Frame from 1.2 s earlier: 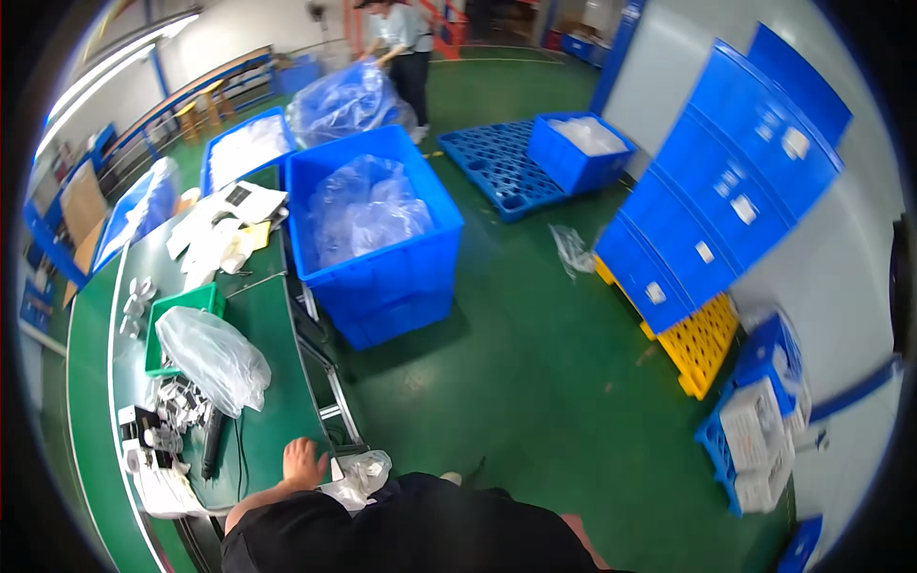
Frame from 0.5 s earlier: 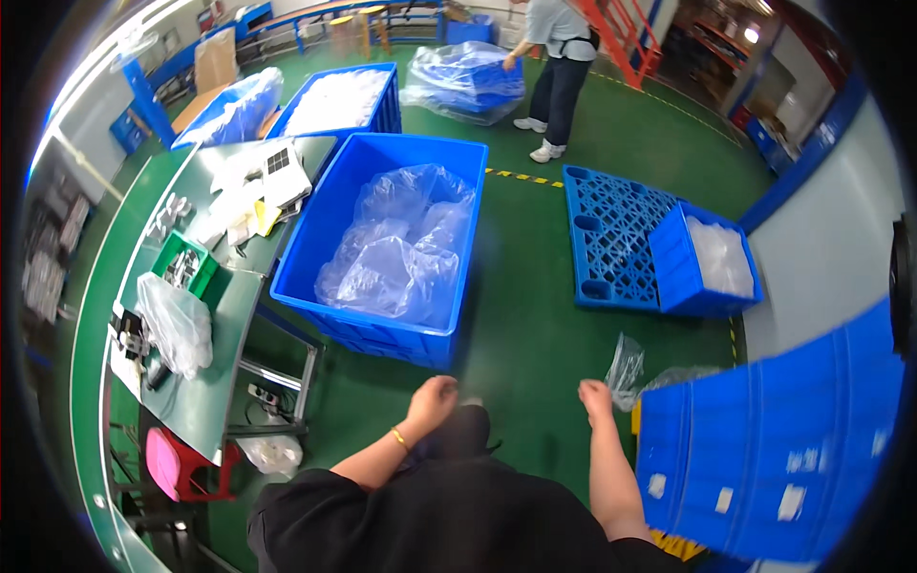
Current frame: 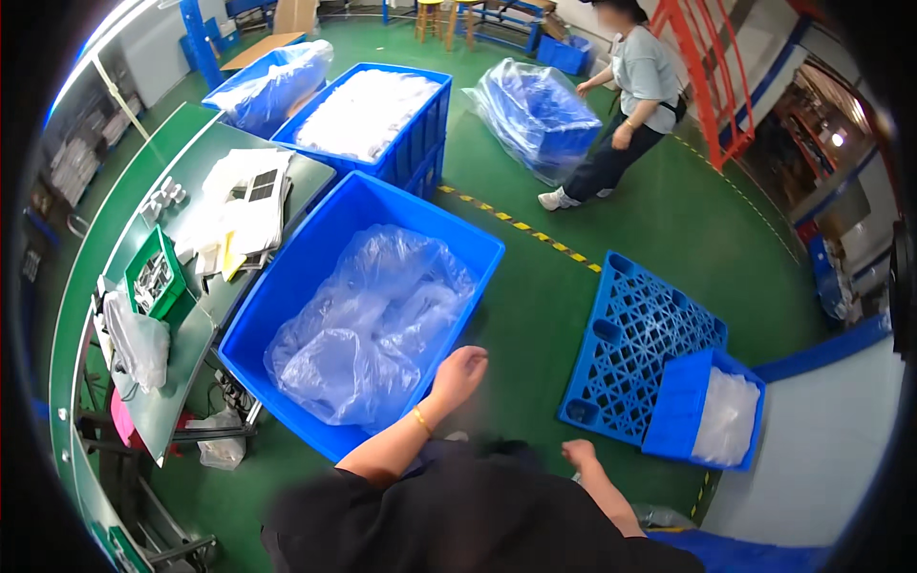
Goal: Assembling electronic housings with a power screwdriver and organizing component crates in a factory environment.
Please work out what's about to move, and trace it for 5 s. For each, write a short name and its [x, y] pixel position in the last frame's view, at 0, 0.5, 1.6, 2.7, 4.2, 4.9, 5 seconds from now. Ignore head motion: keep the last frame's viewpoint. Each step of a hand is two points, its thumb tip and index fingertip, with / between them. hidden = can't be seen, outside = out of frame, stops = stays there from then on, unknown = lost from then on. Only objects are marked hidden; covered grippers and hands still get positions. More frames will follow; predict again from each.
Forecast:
blue crate full of bagged white parts: [368, 122] [368, 122] [376, 116] [401, 98] [409, 121] [304, 84] [304, 84]
left hand: [478, 362]/[476, 355] [447, 214]/[442, 216] [379, 199]/[379, 209] [323, 181]/[328, 185] [340, 176]/[343, 178] [282, 102]/[279, 112] [266, 111]/[260, 117]
right hand: [558, 444]/[559, 448] [587, 283]/[595, 287] [409, 165]/[413, 166] [435, 148]/[442, 148] [358, 199]/[359, 202] [210, 168]/[208, 180] [185, 181]/[184, 191]

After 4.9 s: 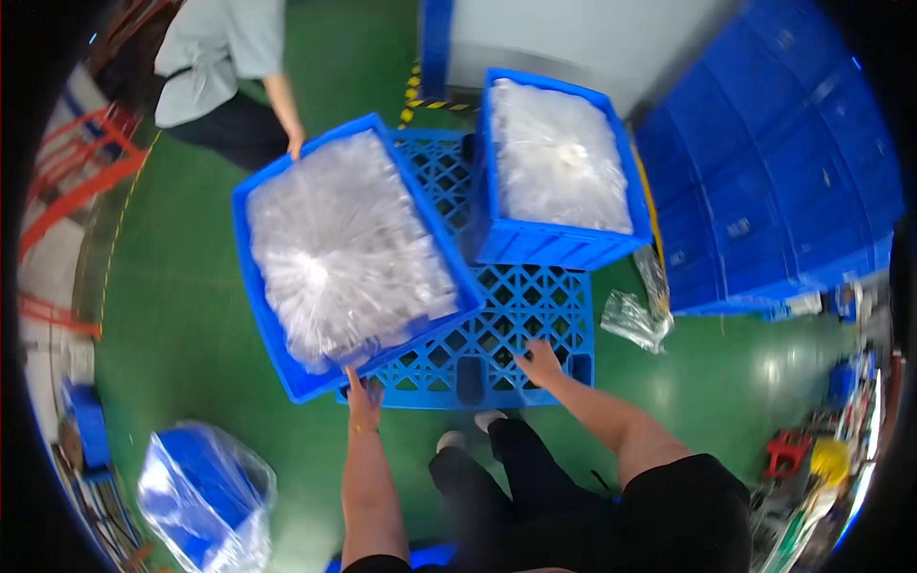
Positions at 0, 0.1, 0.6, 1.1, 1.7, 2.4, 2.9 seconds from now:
blue crate full of bagged white parts: [354, 256] [346, 274] [346, 274] [346, 274] hidden hidden hidden
left hand: [351, 375]/[364, 384] [371, 418]/[382, 431] [346, 294]/[349, 290] [507, 275]/[497, 275] [623, 302]/[616, 299] [726, 393]/[726, 389] [772, 495]/[773, 490]
right hand: [516, 365]/[528, 352] [564, 434]/[571, 424] [469, 389]/[467, 392] [526, 406]/[522, 411] [609, 405]/[605, 410] [705, 514]/[698, 516] outside

